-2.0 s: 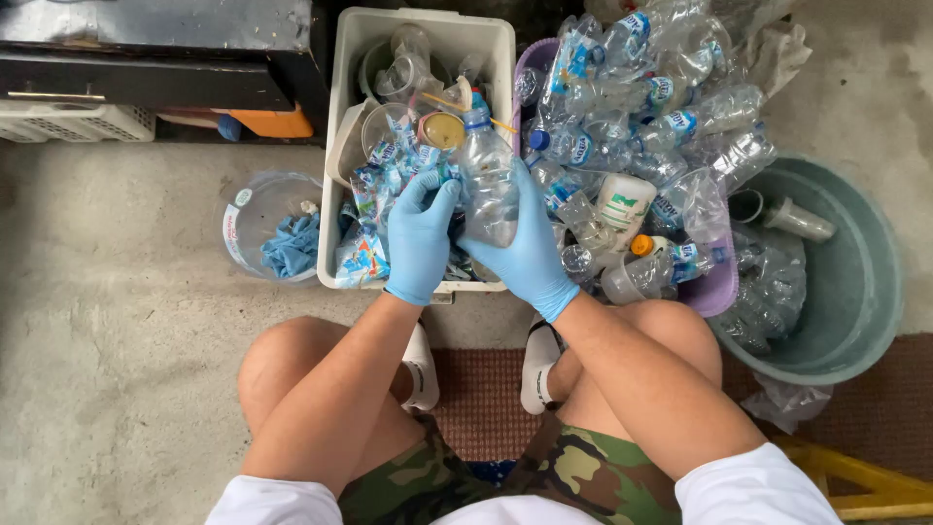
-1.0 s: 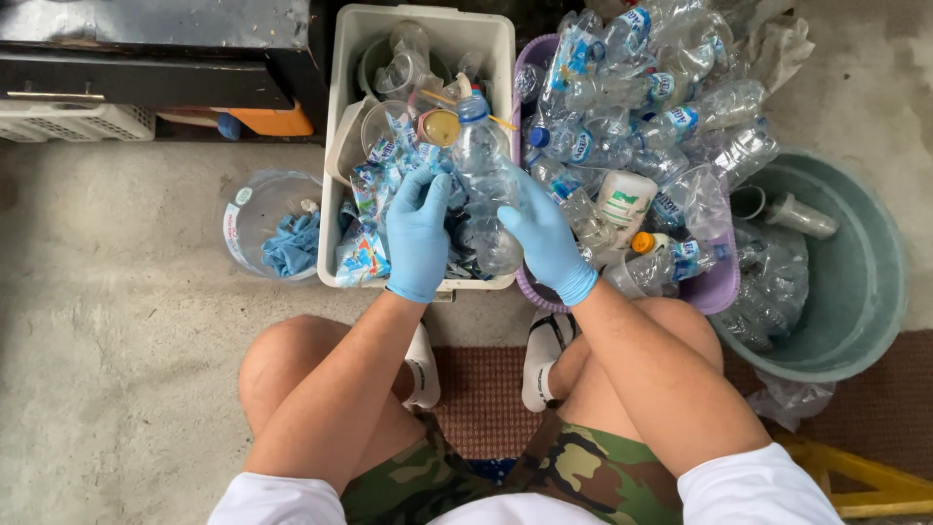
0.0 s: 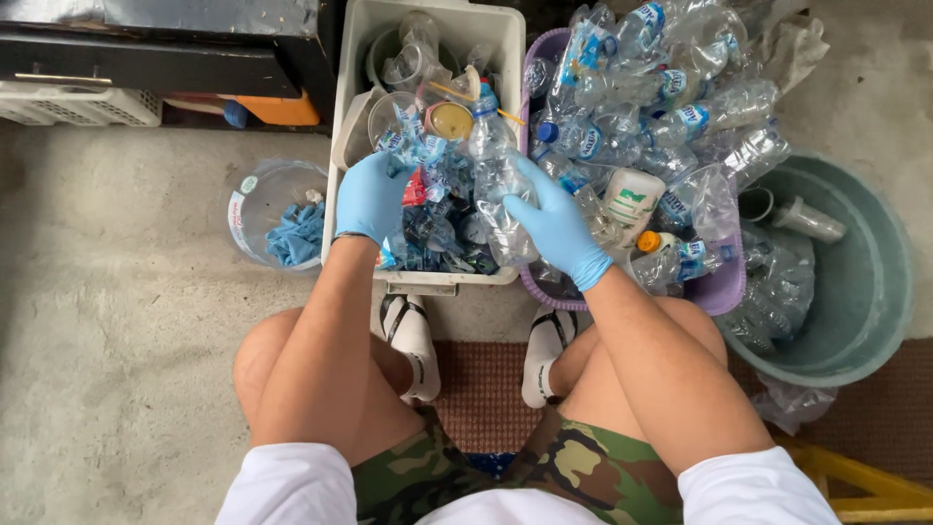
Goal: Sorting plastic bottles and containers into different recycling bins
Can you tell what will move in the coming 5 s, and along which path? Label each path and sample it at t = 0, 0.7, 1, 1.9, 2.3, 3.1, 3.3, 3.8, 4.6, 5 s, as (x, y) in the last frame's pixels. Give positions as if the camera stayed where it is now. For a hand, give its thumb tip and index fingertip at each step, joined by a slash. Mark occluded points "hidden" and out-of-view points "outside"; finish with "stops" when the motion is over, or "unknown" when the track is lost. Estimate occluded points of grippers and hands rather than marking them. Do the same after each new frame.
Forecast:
clear plastic bottle with blue neck ring: (500, 178) (528, 154) (671, 140) (774, 342) (744, 328) (776, 347) stops
clear Aqua water bottle: (682, 262) (682, 262) (682, 262) (682, 262) (682, 262) (682, 262) (682, 262) (586, 240) (406, 159) (417, 166)
blue Aqua bottle label: (692, 258) (692, 258) (692, 258) (692, 258) (692, 258) (692, 258) (692, 258) (588, 234) (391, 138) (391, 135)
left hand: (412, 173)/(404, 173) (437, 172)/(429, 148) (519, 224)/(521, 191) (625, 227)/(640, 198) (633, 235)/(645, 208) (632, 235)/(643, 207) (632, 235)/(643, 208) (638, 261)/(631, 208) (405, 129)/(382, 89) (406, 148)/(393, 119)
right hand: (504, 198)/(517, 157) (534, 167)/(545, 133) (697, 150)/(708, 120) (790, 343)/(783, 348) (775, 324)/(777, 331) (724, 263)/(722, 250) (759, 257)/(767, 235) (668, 206)/(674, 174) (486, 230)/(475, 216) (475, 252)/(477, 252)

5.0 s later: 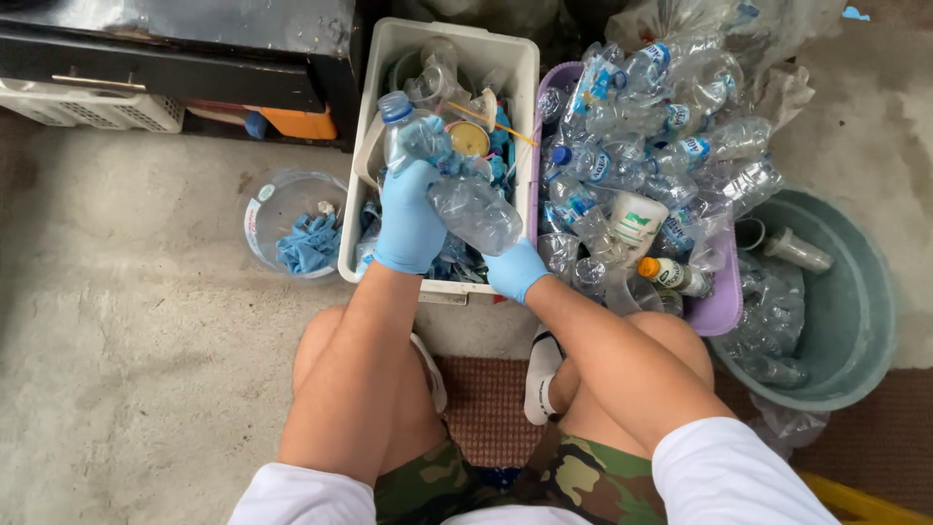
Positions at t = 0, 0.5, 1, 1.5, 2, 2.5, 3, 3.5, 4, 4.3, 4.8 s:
clear Aqua water bottle: (449, 178) (441, 172) (466, 153) (492, 182) (478, 197) (481, 194) (481, 176) (463, 166) (468, 171) (463, 169) (415, 144)
blue Aqua bottle label: (427, 147) (423, 153) (454, 131) (481, 166) (475, 176) (489, 165) (464, 152) (440, 146) (447, 157) (444, 155) (393, 133)
dark-handled scissors: hidden hidden (569, 212) (563, 202) (539, 207) (533, 214) (596, 200) (542, 239) (539, 236) (538, 237) (509, 256)
left hand: (448, 159)/(438, 131) (429, 149)/(412, 139) (470, 109)/(462, 90) (516, 142)/(522, 123) (495, 136)/(501, 136) (496, 126)/(503, 129) (504, 142)/(510, 125) (480, 131)/(485, 116) (483, 146)/(466, 105) (484, 141)/(465, 98) (424, 118)/(401, 86)
right hand: (490, 265)/(492, 265) (508, 271)/(523, 265) (565, 223)/(564, 191) (515, 214)/(521, 178) (494, 230)/(519, 179) (500, 232)/(525, 182) (557, 204)/(582, 151) (532, 249)/(510, 250) (526, 247)/(512, 252) (524, 253)/(515, 252) (516, 271)/(530, 262)

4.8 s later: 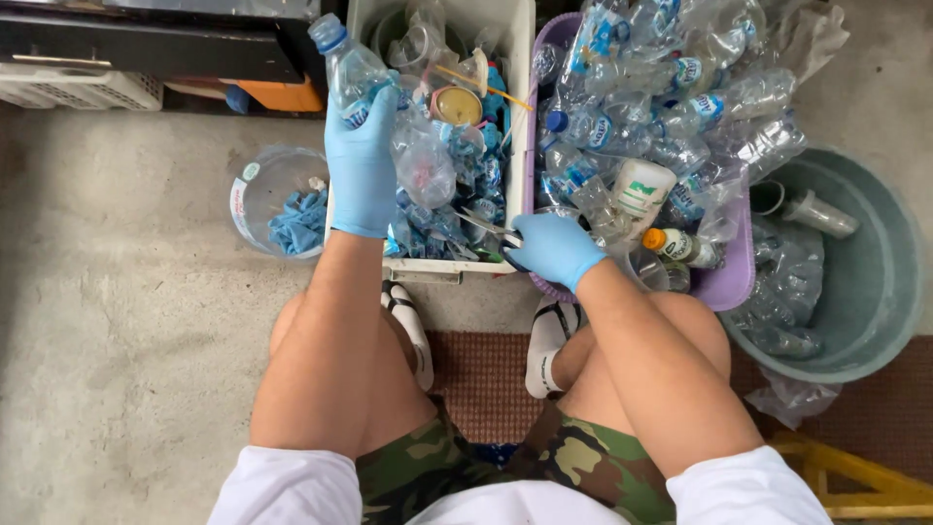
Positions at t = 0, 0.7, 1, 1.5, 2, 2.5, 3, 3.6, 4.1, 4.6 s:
clear Aqua water bottle: (391, 117) (426, 134) (483, 170) (523, 163) (517, 162) (516, 171) (520, 161) (506, 145) (525, 151) (527, 149)
blue Aqua bottle label: (367, 105) (411, 122) (471, 154) (529, 151) (522, 158) (527, 155) (522, 149) (494, 128) (494, 149) (485, 143)
left hand: (390, 89)/(364, 53) (435, 105)/(435, 77) (500, 140)/(497, 111) (533, 176)/(500, 160) (519, 170)/(507, 169) (486, 144)/(480, 152) (505, 149)/(483, 142) (482, 138)/(460, 150) (511, 148)/(501, 144) (504, 154)/(493, 151)
right hand: (506, 250)/(522, 239) (492, 206)/(491, 176) (504, 209)/(514, 132) (520, 182)/(551, 119) (517, 192)/(541, 137) (530, 185)/(544, 133) (536, 181)/(553, 130) (496, 198)/(533, 141) (504, 192)/(539, 131) (529, 174)/(555, 122)

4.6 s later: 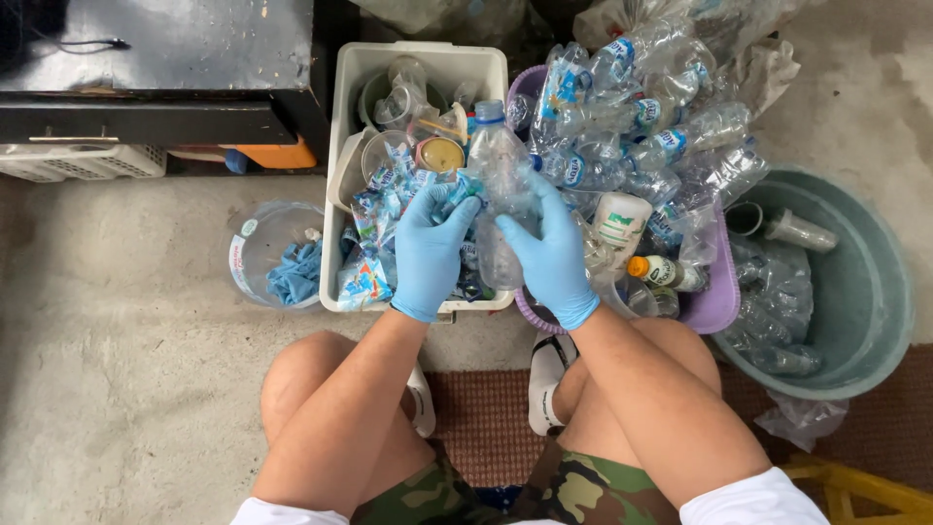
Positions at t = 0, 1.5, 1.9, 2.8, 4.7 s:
clear Aqua water bottle: (499, 193) (500, 199) (507, 204) (512, 209) (776, 334)
blue Aqua bottle label: (459, 190) (471, 192) (464, 187) (376, 162) hidden
left hand: (478, 198)/(467, 196) (483, 206)/(483, 194) (467, 193)/(467, 176) (383, 169)/(375, 157) (555, 247)/(569, 226)
right hand: (503, 215)/(522, 167) (476, 248)/(509, 163) (498, 229)/(505, 190) (497, 219)/(503, 190) (800, 271)/(799, 269)

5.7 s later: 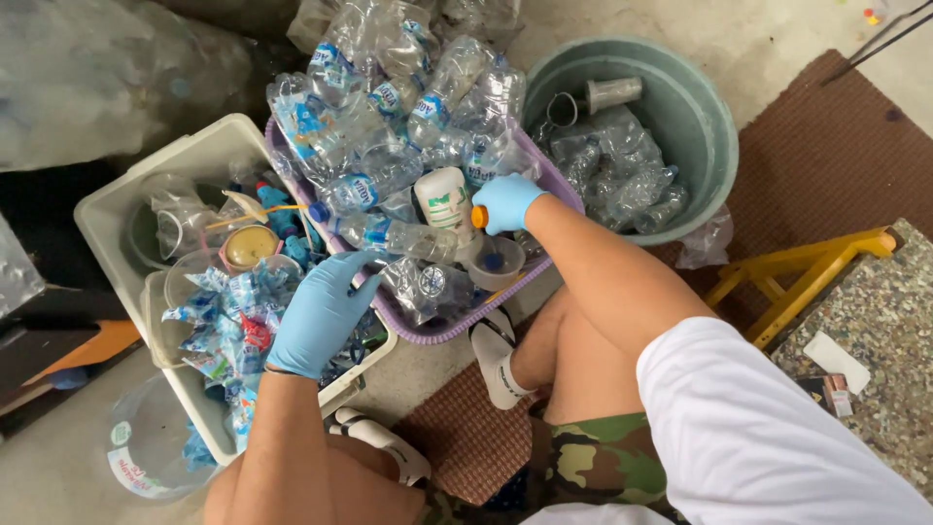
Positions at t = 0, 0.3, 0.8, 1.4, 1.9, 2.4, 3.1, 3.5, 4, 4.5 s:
Floridina juice bottle: (507, 213) (476, 209) (317, 297) (272, 299) (313, 318) (305, 309) (303, 304) (358, 345) (318, 314) (307, 300)
orange bottle cap: (480, 216) (459, 178) (299, 257) (218, 265) (243, 338) (237, 336) (229, 334) hidden hidden hidden
left hand: (378, 275)/(380, 253) (378, 275)/(375, 250) (345, 320)/(291, 265) (177, 345)/(172, 298) (272, 318)/(266, 300) (228, 313)/(246, 321) (241, 310)/(248, 309) (275, 349)/(290, 344) (263, 312)/(266, 334) (229, 304)/(245, 317)
right hand: (488, 229)/(479, 214) (449, 200)/(455, 178) (287, 285)/(275, 237) (260, 331)/(236, 285) (326, 359)/(303, 334) (312, 348)/(290, 306) (311, 337)/(287, 300) (358, 370)/(318, 357) (312, 361)/(289, 314) (313, 328)/(291, 289)

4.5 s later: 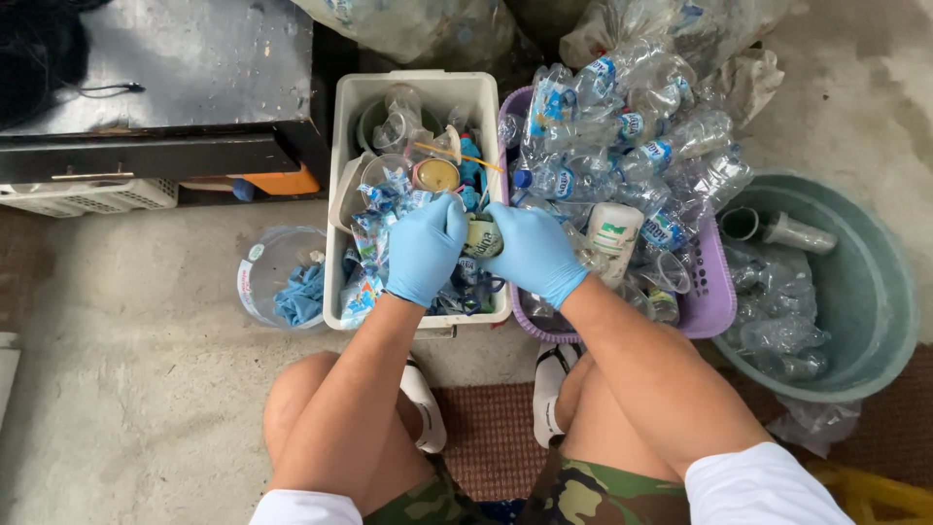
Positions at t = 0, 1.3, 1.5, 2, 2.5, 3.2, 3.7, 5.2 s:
dark-handled scissors: hidden (485, 285) (485, 285) (485, 285) (485, 285) (485, 285) (485, 285) (557, 239)
Floridina juice bottle: (490, 239) (487, 230) (485, 232) (479, 223) (469, 225) (455, 225) (409, 194) (427, 131)
orange bottle cap: hidden (440, 214) (436, 221) (352, 189) (266, 253) (292, 285) stops
left hand: (453, 205)/(452, 222) (457, 217)/(451, 182) (448, 230)/(447, 190) (352, 188)/(360, 164) (282, 257)/(269, 240) (401, 210)/(400, 196) (423, 175)/(422, 163) (397, 110)/(448, 109)
right hand: (479, 263)/(483, 224) (469, 258)/(482, 223) (473, 258)/(479, 220) (461, 249)/(473, 213) (453, 255)/(461, 219) (432, 245)/(453, 214) (482, 211)/(465, 188) (549, 255)/(545, 210)

